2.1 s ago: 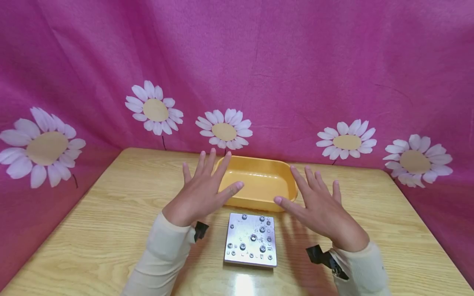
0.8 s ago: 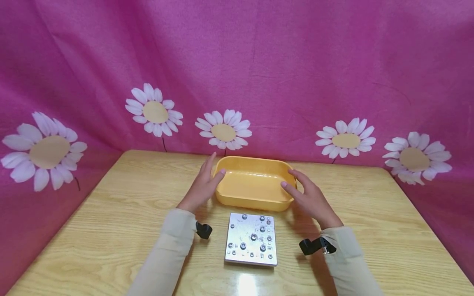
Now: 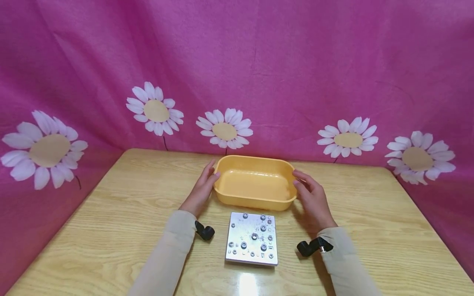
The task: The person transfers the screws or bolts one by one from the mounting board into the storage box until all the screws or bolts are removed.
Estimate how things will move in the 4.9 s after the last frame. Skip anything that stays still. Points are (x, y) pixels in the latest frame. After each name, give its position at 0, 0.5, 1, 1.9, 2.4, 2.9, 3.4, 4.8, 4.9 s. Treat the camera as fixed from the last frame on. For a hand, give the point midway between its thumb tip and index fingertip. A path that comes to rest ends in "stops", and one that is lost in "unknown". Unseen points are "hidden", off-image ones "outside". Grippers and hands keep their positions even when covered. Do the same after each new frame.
right hand: (294, 174) (294, 177) (293, 178) (290, 183) (279, 210) (271, 221) (270, 221) (274, 211) (274, 211)

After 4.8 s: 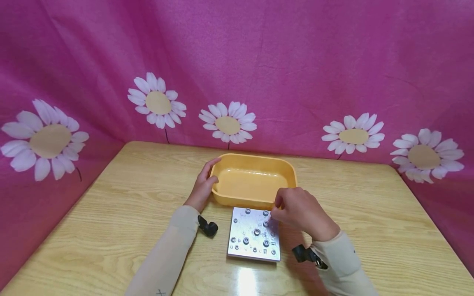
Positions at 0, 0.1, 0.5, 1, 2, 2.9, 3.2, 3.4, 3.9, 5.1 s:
small silver screw: hidden hidden (272, 214) (269, 206) (269, 182) (266, 183) (258, 173) stops
right hand: (277, 208) (277, 208) (278, 204) (277, 196) (270, 182) (266, 182) (266, 178) (267, 179) (270, 182) (278, 218)

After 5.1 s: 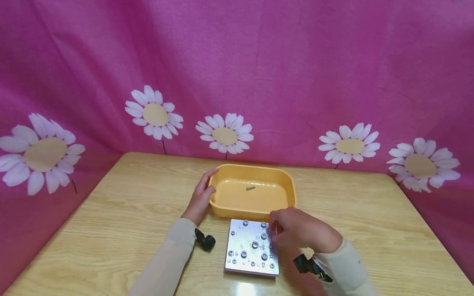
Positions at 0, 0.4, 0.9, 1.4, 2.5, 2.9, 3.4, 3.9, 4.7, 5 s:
small silver screw: (271, 247) (270, 247) hidden hidden hidden (268, 246) (266, 241) (263, 233) (266, 209) (269, 201)
right hand: (274, 232) (272, 242) (272, 244) (274, 244) (270, 243) (270, 239) (270, 231) (268, 226) (269, 209) (271, 201)

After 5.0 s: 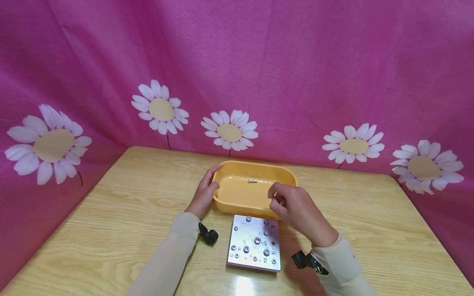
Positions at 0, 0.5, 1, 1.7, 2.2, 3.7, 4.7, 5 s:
small silver screw: (273, 197) (275, 194) (273, 195) (260, 204) (260, 204) hidden hidden hidden
right hand: (274, 198) (274, 196) (270, 197) (269, 198) (268, 196) (274, 231) (277, 258) (276, 258)

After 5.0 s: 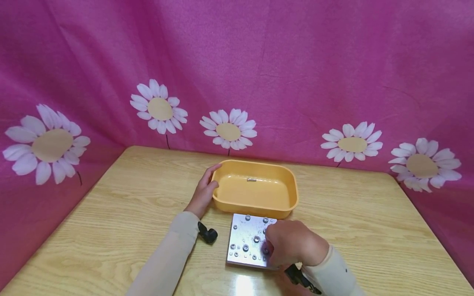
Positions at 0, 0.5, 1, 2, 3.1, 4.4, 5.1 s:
small silver screw: (273, 260) (272, 260) hidden hidden (266, 251) (264, 194) (265, 192)
right hand: (275, 256) (274, 257) (274, 256) (274, 249) (269, 237) (267, 192) (265, 189)

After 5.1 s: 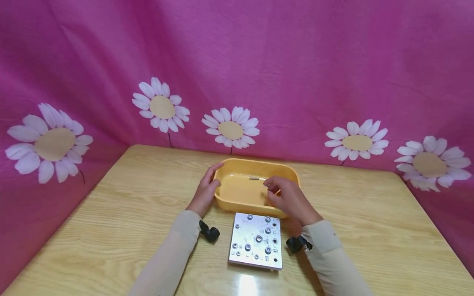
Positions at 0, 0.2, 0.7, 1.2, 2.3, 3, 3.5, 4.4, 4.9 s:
small silver screw: (267, 191) (267, 191) (265, 194) hidden (286, 199) stops
right hand: (268, 188) (267, 188) (267, 188) (271, 184) (262, 230) (259, 237) stops

